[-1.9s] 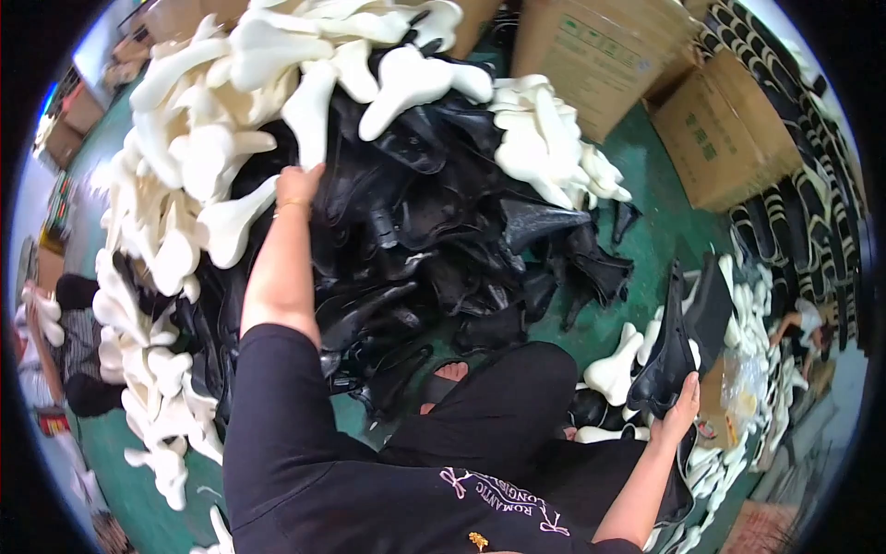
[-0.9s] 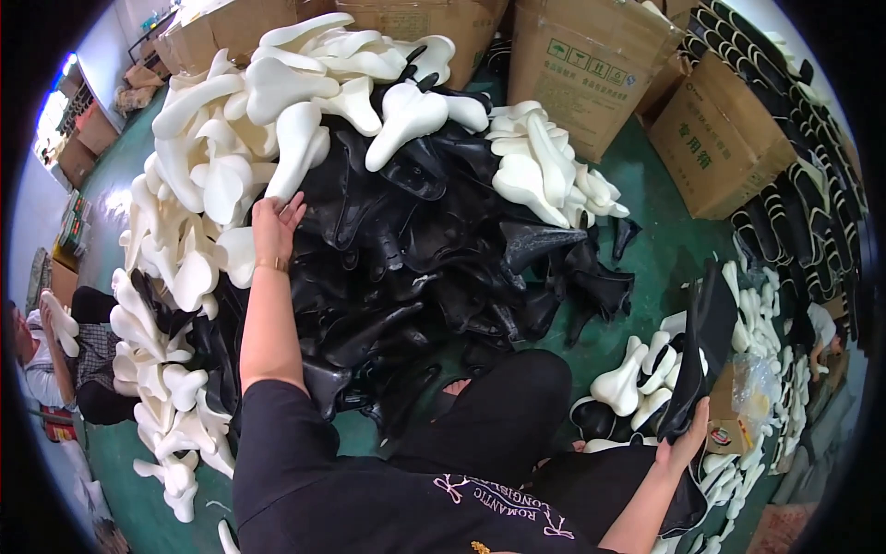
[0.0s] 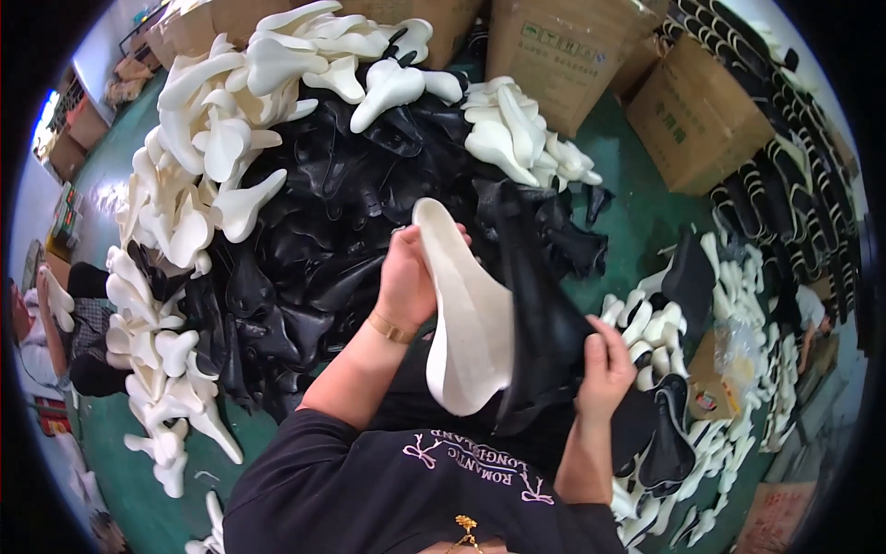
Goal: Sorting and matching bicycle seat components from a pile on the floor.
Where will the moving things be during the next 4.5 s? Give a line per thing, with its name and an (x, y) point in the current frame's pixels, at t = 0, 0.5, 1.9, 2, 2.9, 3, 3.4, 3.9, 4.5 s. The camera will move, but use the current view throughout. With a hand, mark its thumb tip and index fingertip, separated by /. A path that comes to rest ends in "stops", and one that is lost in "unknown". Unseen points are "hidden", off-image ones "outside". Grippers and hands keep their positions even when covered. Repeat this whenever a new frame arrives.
white foam saddle pad: (462, 316) (454, 327) (469, 313) (473, 311) (696, 463) hidden hidden hidden hidden
black plastic saddle shell: (537, 319) (498, 333) (477, 314) (480, 311) (695, 469) hidden hidden hidden hidden
white foam saddle pad: (245, 206) (245, 206) (245, 206) (245, 206) (245, 206) (245, 206) (248, 203) (309, 272) (317, 276)
black plastic saddle shell: (460, 301) (460, 301) (460, 301) (460, 301) (460, 301) (460, 301) (460, 301) (460, 301) (504, 331)
left hand: (417, 225)/(460, 225) (435, 235)/(475, 226) (460, 284)/(468, 271) (458, 284)/(468, 270) (398, 216)/(395, 209) (318, 204)/(315, 196) (237, 239)/(233, 235) (297, 263)/(285, 254) (292, 256)/(299, 251)
right hand: (591, 337)/(591, 320) (557, 336)/(555, 323) (530, 303)/(547, 283) (534, 305)/(554, 281) (706, 427)/(705, 409) (704, 427)/(707, 416) (702, 500)/(704, 502) (545, 326)/(547, 317) (515, 356)/(517, 355)

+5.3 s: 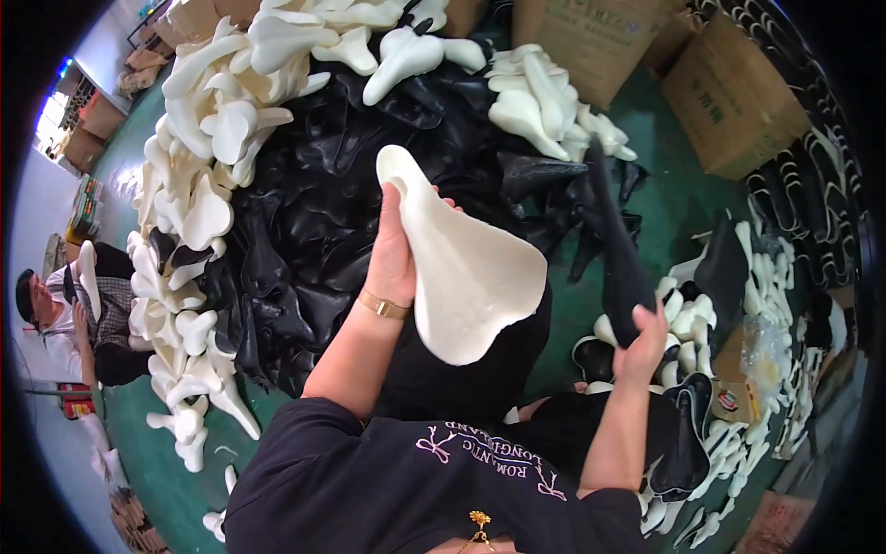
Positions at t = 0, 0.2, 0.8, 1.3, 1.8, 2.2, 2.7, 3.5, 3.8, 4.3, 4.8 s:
white foam saddle pad: (460, 266) (486, 271) (475, 298) (469, 275) (504, 287) (486, 275) (581, 340) hidden hidden hidden hidden
black plastic saddle shell: (620, 256) (547, 250) (509, 267) (498, 264) (497, 273) (482, 263) (578, 352) hidden hidden hidden hidden
white foam saddle pad: (401, 60) (401, 60) (401, 60) (401, 60) (401, 60) (401, 60) (401, 60) (413, 58) (420, 110) (308, 268) (384, 297)
black plastic saddle shell: hidden hidden hidden hidden hidden hidden hidden hidden hidden (445, 177) (435, 192)
left hand: (384, 187)/(438, 192) (415, 189)/(474, 184) (419, 202)/(478, 200) (414, 205)/(466, 206) (452, 227)/(460, 200) (451, 219)/(455, 179) (534, 260)/(537, 235) (392, 103)/(373, 93) (408, 180)/(398, 167) (314, 270)/(323, 265) (436, 322)/(423, 297)
right hand: (635, 310)/(631, 278) (575, 358)/(585, 303) (515, 350)/(519, 298) (472, 337)/(484, 297) (455, 346)/(472, 303) (546, 312)/(559, 279) (619, 385)/(630, 355) (718, 491)/(723, 490) (637, 243)/(638, 228) (457, 134)/(464, 134) (458, 201)/(469, 173)

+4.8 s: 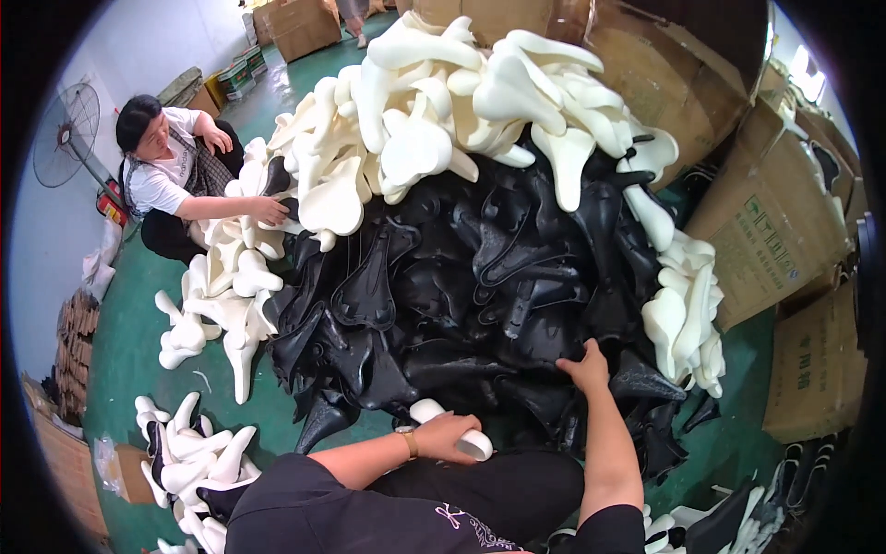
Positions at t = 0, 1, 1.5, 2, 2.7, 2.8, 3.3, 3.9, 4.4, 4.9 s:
white foam saddle pad: (450, 428) (446, 376) (497, 456) (488, 512) (475, 516) (474, 519) (493, 527) (519, 524) (508, 526) (637, 527)
black plastic saddle shell: (548, 341) (687, 472) (670, 531) (534, 505) (521, 505) (521, 503) (515, 496) (526, 488) (527, 506) (641, 540)
left hand: (472, 460)/(476, 431) (428, 319)/(462, 336) (484, 347)/(526, 373) (527, 431)/(567, 446) (515, 439)/(558, 444) (521, 457)/(555, 445) (524, 462)/(539, 442) (532, 456)/(551, 450) (520, 415)/(532, 388) (370, 332)/(380, 329)
right hand: (561, 365)/(587, 344) (672, 508)/(668, 487) (651, 535)/(645, 522) (582, 538)/(593, 529) (570, 535)/(579, 530) (571, 531)/(579, 527) (567, 515)/(578, 512) (560, 521)/(572, 496) (565, 535)/(574, 508) outside

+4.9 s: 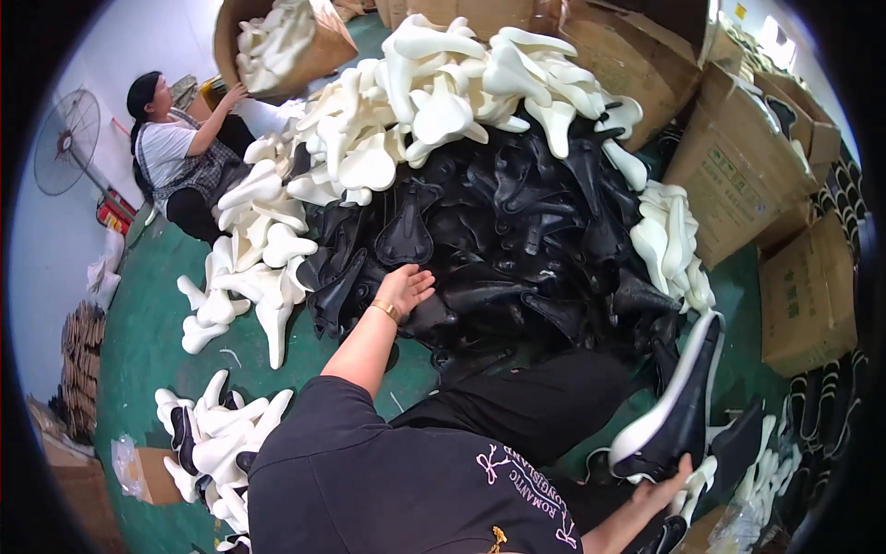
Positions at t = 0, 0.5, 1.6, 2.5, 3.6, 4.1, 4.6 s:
large taped cardboard box: (284, 44) (284, 44) (284, 44) (389, 77) (394, 6) hidden hidden
left hand: (414, 264)/(420, 266) (397, 215)/(403, 219) (341, 168)/(372, 179) (377, 187)/(411, 182) (261, 116)/(281, 97) (367, 150)/(351, 152) (549, 201)/(536, 196)
right hand: (690, 459)/(683, 446) outside (622, 275)/(625, 249) (438, 152)/(440, 130) outside unknown

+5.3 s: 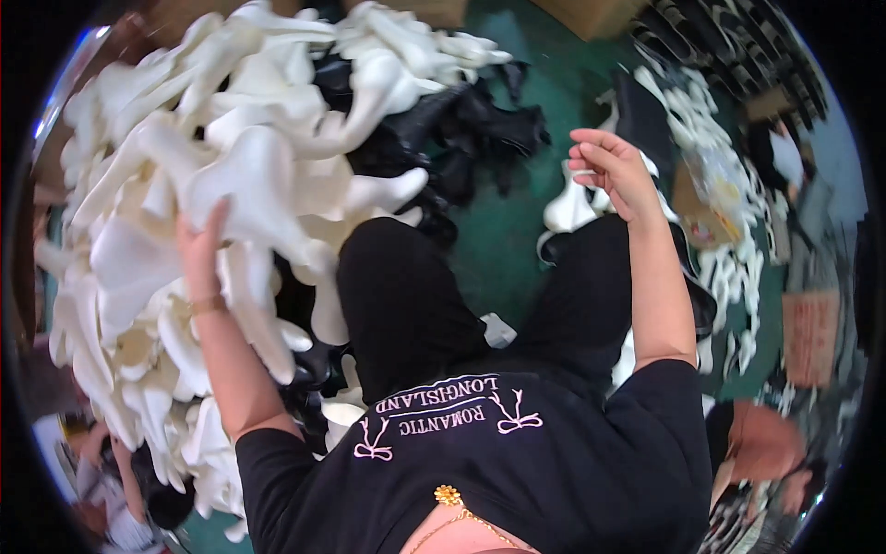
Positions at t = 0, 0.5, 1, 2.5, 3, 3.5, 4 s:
white foam saddle pad: (249, 191) (276, 169) (402, 328) (415, 175) (463, 211) (505, 249) (459, 259)
black plastic saddle shell: hidden hidden hidden hidden (542, 144) (571, 186) (497, 243)
left hand: (221, 201)/(208, 196) (246, 239)/(257, 200) (342, 279)/(375, 262) (397, 161)/(396, 154) (465, 185)/(452, 150) (504, 222)/(502, 205) (433, 193)/(475, 192)
right hand: (588, 146)/(577, 137) (466, 259)/(482, 194) (402, 278)/(385, 253) (476, 199)/(476, 189) (562, 122)/(553, 121) (608, 198)/(610, 190) (549, 236)/(548, 215)

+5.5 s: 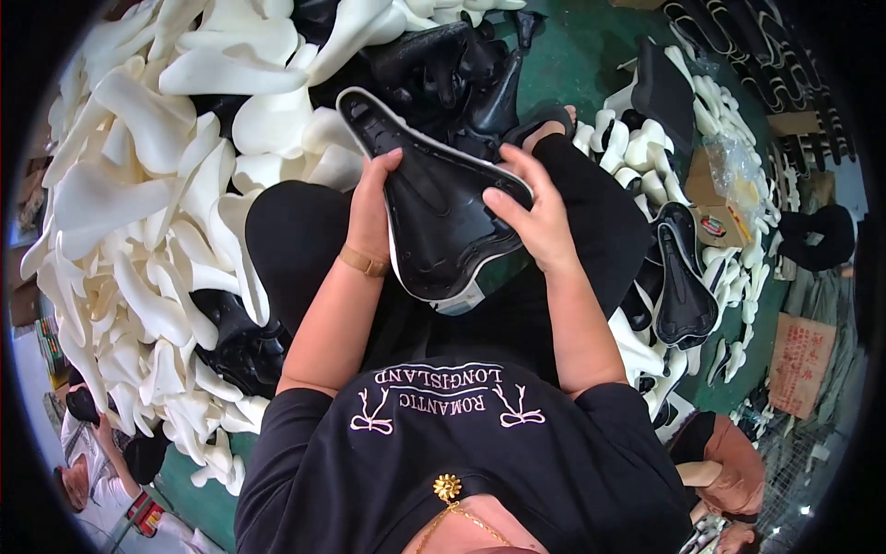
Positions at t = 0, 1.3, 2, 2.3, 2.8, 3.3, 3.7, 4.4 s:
white foam saddle pad: (426, 208) (677, 287) stops
black plastic saddle shell: (436, 205) (680, 285) stops
white foam saddle pad: (330, 132) (338, 139) (339, 148) (326, 139) (330, 143) (417, 162) (400, 187) (403, 192)
black plastic saddle shell: hidden (462, 151) (462, 151) (493, 120) (540, 118) (484, 179) (449, 175) (445, 180)
left hand: (394, 156)/(418, 138) (380, 181)/(380, 156) (375, 181)/(382, 150) (358, 158)/(371, 132) (293, 66)/(331, 63) (383, 103)/(423, 89) (375, 98)/(424, 102) (381, 98)/(433, 107)
right hand: (484, 193)/(495, 157) (694, 260)/(699, 247) (434, 146)/(434, 147) (472, 138)/(473, 140) (575, 135)/(569, 129) (542, 181)/(536, 168) (514, 167)/(512, 154) (507, 169)/(508, 156)

